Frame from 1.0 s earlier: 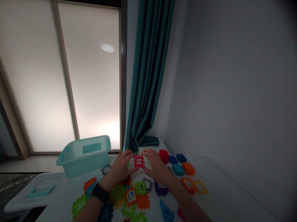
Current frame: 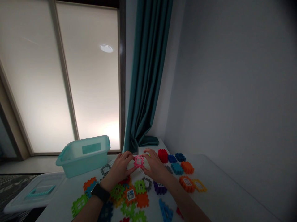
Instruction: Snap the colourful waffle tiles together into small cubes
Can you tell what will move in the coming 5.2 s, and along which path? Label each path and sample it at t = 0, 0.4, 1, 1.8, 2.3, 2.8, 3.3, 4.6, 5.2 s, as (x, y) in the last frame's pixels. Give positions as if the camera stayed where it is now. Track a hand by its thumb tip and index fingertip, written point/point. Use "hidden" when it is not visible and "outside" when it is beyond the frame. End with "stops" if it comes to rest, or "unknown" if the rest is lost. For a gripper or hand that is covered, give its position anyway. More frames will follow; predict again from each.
left hand: (135, 168)/(135, 162) (131, 170)/(136, 164) (132, 165)/(136, 158) (133, 166)/(135, 155) (133, 160)/(132, 166) (135, 162)/(132, 168) (133, 160)/(135, 166) (137, 166)/(135, 155) (137, 166)/(136, 155)
right hand: (144, 168)/(140, 157) (144, 172)/(138, 162) (142, 168)/(141, 158) (142, 163)/(138, 159) (142, 160)/(143, 163) (142, 162)/(143, 165) (142, 162)/(140, 164) (143, 166)/(140, 162) (143, 165)/(141, 160)

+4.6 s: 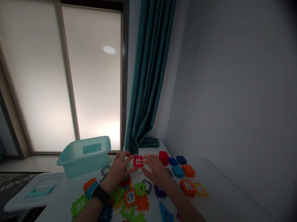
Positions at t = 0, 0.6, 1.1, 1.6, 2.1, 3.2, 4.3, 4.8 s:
red window waffle tile: (138, 162) (141, 161) (154, 153) (166, 153) (165, 152) stops
left hand: (137, 168)/(135, 157) (138, 168)/(137, 157) (135, 167)/(138, 162) (145, 173)/(147, 169) (147, 175)/(148, 170) (147, 180)/(148, 174) (127, 183)/(131, 178) (114, 187)/(118, 183)
right hand: (143, 168)/(140, 164) (144, 167)/(141, 162) (157, 157)/(154, 154) (169, 156)/(167, 153) (167, 155)/(165, 153) (167, 157)/(165, 154) (146, 172)/(142, 168) (133, 174)/(127, 175)

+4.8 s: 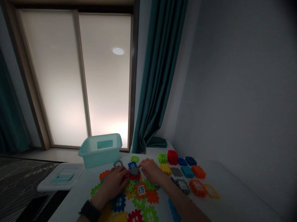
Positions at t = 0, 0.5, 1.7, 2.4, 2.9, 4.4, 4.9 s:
lime green window waffle tile: (135, 159) (134, 159) (135, 176) (140, 179) (140, 179) (142, 185) (142, 184)
left hand: (126, 179)/(130, 177) (121, 178)/(125, 176) (131, 186)/(132, 168) (136, 188)/(136, 172) (135, 188)/(136, 175) (134, 192)/(137, 179) (133, 191)/(137, 181)
right hand: (143, 170)/(138, 170) (137, 162)/(133, 160) (142, 184)/(136, 174) (146, 189)/(143, 176) (149, 189)/(143, 179) (147, 195)/(142, 177) (147, 196)/(143, 177)

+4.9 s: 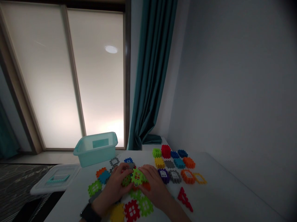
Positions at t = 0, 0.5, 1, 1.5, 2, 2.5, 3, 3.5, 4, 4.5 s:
lime green window waffle tile: (137, 177) (136, 183) (138, 176) (136, 181) (137, 176) (135, 182) (136, 177) (136, 174) (138, 177) (139, 179)
left hand: (129, 183)/(133, 174) (126, 187)/(135, 178) (131, 185)/(134, 173) (132, 189)/(134, 177) (130, 180)/(133, 175) (130, 176)/(134, 176) (133, 186)/(133, 171) (132, 182)/(132, 169) (132, 178)/(132, 178) (132, 178)/(134, 175)
right hand: (142, 186)/(138, 170) (143, 196)/(137, 177) (144, 185)/(141, 174) (143, 191)/(138, 175) (144, 186)/(141, 174) (143, 187)/(135, 176) (145, 184)/(139, 175) (143, 180)/(139, 177) (144, 175)/(143, 178) (143, 172)/(143, 177)

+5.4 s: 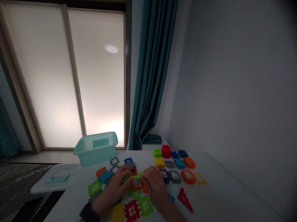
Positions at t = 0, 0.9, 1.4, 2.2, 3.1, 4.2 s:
lime green window waffle tile: (137, 177) (137, 174) (136, 176) (141, 169) (157, 149) (158, 150)
left hand: (133, 178)/(133, 180) (129, 182)/(134, 170) (127, 182)/(133, 172) (133, 174)/(136, 166) (153, 152)/(153, 149) (155, 152)/(154, 149)
right hand: (144, 178)/(141, 181) (143, 179)/(140, 176) (144, 181)/(138, 174) (161, 170)/(156, 164) (173, 162)/(169, 158) (173, 162)/(168, 157)

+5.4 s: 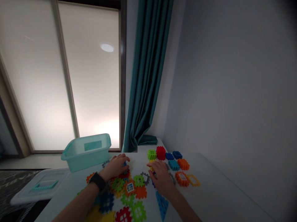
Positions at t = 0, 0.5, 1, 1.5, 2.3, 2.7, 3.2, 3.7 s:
solid grey waffle tile: (124, 169) (124, 169) (124, 169) (122, 175) (122, 180) stops
left hand: (127, 167)/(130, 164) (114, 176)/(117, 174) (111, 177)/(115, 175) (115, 185)/(117, 170) (120, 188)/(120, 173) stops
right hand: (151, 171)/(146, 167) (129, 175)/(126, 172) (125, 174)/(125, 170) (128, 181)/(122, 171) (132, 185)/(125, 180) (131, 186)/(125, 180) (132, 186)/(125, 180) (132, 188)/(126, 178)

